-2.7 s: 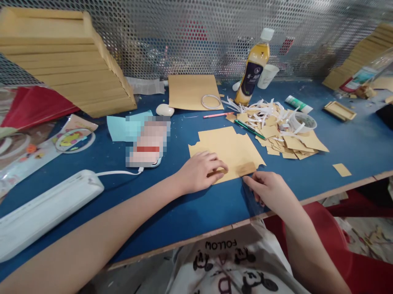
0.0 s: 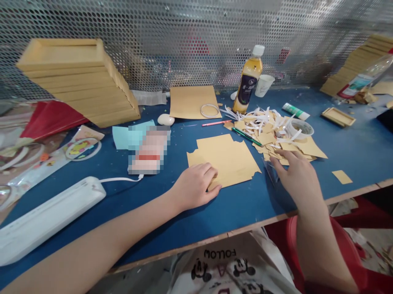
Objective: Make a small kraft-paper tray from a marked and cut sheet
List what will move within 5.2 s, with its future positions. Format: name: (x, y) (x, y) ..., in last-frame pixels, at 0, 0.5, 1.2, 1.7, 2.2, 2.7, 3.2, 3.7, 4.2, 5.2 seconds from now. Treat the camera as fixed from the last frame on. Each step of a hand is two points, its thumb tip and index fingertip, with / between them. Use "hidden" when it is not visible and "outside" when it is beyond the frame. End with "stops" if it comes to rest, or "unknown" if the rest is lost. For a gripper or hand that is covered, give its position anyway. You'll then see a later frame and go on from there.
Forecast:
clear plastic set square: (274, 176) (271, 168) (271, 168) hidden hidden hidden hidden hidden (272, 172) (222, 212)
left hand: (220, 185)/(216, 178) (221, 188)/(218, 188) (223, 191)/(219, 193) (222, 184)/(211, 190) (223, 187)/(211, 192) (222, 187)/(208, 191) (221, 188)/(209, 191) (213, 186)/(229, 185) (215, 186)/(229, 186) (211, 188)/(221, 188)
right hand: (270, 158)/(270, 154) (244, 181)/(237, 181) (244, 188)/(241, 191) (239, 180)/(241, 182) (238, 181)/(241, 182) (243, 180)/(250, 181) (243, 179)/(249, 182) (243, 179)/(247, 176) (266, 167)/(279, 169) (217, 198)/(217, 198)

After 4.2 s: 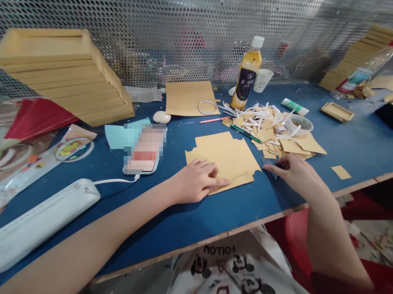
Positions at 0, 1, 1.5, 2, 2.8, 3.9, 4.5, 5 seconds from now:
clear plastic set square: (273, 170) (221, 213) (220, 216) (230, 210) (241, 208) (268, 192) (271, 172) (271, 172)
left hand: (215, 186)/(229, 185) (211, 187)/(221, 187) (211, 188)/(220, 188) (208, 188)/(226, 185) (213, 187)/(230, 181) (218, 190)/(229, 182) (222, 190)/(219, 188) (228, 200)/(222, 200)
right hand: (266, 165)/(279, 166) (217, 197)/(216, 197) (217, 198)/(218, 200) (225, 192)/(230, 198) (235, 186)/(240, 192) (267, 174)/(270, 177) (241, 184)/(235, 180) (243, 196)/(240, 197)

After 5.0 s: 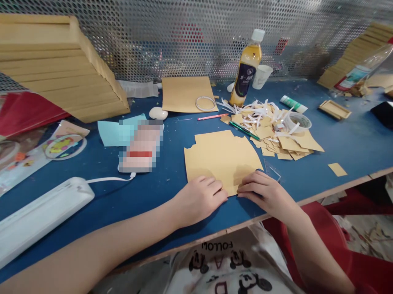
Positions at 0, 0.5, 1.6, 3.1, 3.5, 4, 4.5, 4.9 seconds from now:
clear plastic set square: (272, 171) (272, 171) (272, 171) (272, 171) (272, 171) (276, 175) (277, 182) (215, 221)
left hand: (226, 198)/(220, 197) (221, 190)/(216, 195) (215, 189)/(204, 193) (206, 194)/(233, 190) (207, 192)/(233, 190) (206, 191)/(234, 190) (215, 190)/(232, 183) (214, 190)/(232, 182)
right hand: (242, 193)/(238, 194) (237, 185)/(238, 190) (238, 183)/(239, 188) (246, 180)/(253, 183) (249, 181)/(255, 184) (271, 165)/(275, 166) (269, 172)/(278, 167) (222, 203)/(226, 204)

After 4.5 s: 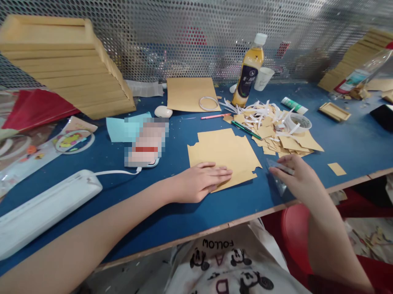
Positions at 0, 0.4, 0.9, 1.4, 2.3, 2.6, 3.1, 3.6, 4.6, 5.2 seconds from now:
clear plastic set square: (278, 176) (224, 207) (220, 208) (236, 205) (242, 200) (242, 201) (259, 202) (268, 203) (281, 164) (281, 164)
left hand: (217, 185)/(235, 179) (216, 185)/(234, 178) (215, 187)/(227, 188) (211, 187)/(234, 180) (222, 189)/(236, 184) (222, 190)/(234, 188) (222, 190)/(232, 188) (222, 189)/(233, 188) (225, 191)/(221, 186) (218, 168)/(215, 172)
right hand: (270, 169)/(279, 164) (225, 197)/(228, 198) (218, 194)/(221, 198) (229, 188)/(238, 194) (235, 184)/(237, 185) (235, 185)/(241, 188) (247, 181)/(256, 186) (257, 179)/(266, 184) (243, 181)/(244, 181) (243, 167)/(239, 164)

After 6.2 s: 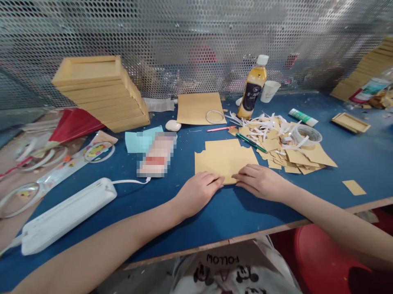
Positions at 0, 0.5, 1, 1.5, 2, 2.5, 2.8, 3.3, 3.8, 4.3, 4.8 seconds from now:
notched kraft-paper sheet: (226, 162) (228, 163) (227, 163) (227, 163) (228, 163) (235, 177) (226, 173) (226, 176) (229, 174) (228, 169) (226, 168)
left hand: (222, 187)/(226, 180) (222, 186)/(231, 181) (223, 186)/(226, 180) (223, 187)/(222, 185) (220, 184)/(219, 183) (207, 173)/(212, 174) (200, 163)/(206, 164) (184, 150)/(208, 138) (236, 209)/(232, 196) (229, 186)/(226, 191) (227, 183)/(229, 178)
right hand: (239, 184)/(233, 179) (239, 187)/(227, 181) (239, 188)/(233, 182) (243, 186)/(238, 183) (247, 187)/(243, 185) (221, 192)/(219, 186) (245, 149)/(238, 144) (250, 156)/(241, 144) (257, 173)/(250, 173) (251, 183)/(251, 184) (248, 175)/(250, 175)

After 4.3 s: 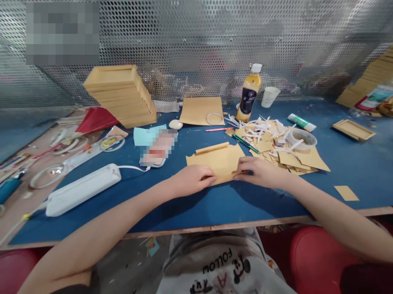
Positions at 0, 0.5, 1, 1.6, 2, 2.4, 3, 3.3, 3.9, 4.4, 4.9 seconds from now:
left hand: (216, 179)/(214, 184) (215, 176)/(218, 173) (214, 179)/(224, 179) (213, 181)/(224, 182) (211, 182)/(224, 182) (213, 181)/(224, 180) (208, 182)/(223, 182) (208, 182)/(223, 182) (209, 181)/(223, 181) (214, 183)/(220, 180) (214, 183)/(224, 180)
right hand: (236, 178)/(238, 179) (235, 171)/(238, 172) (234, 173)/(241, 173) (234, 174)/(240, 174) (234, 173)/(240, 174) (233, 171)/(240, 173) (233, 169)/(238, 171) stops

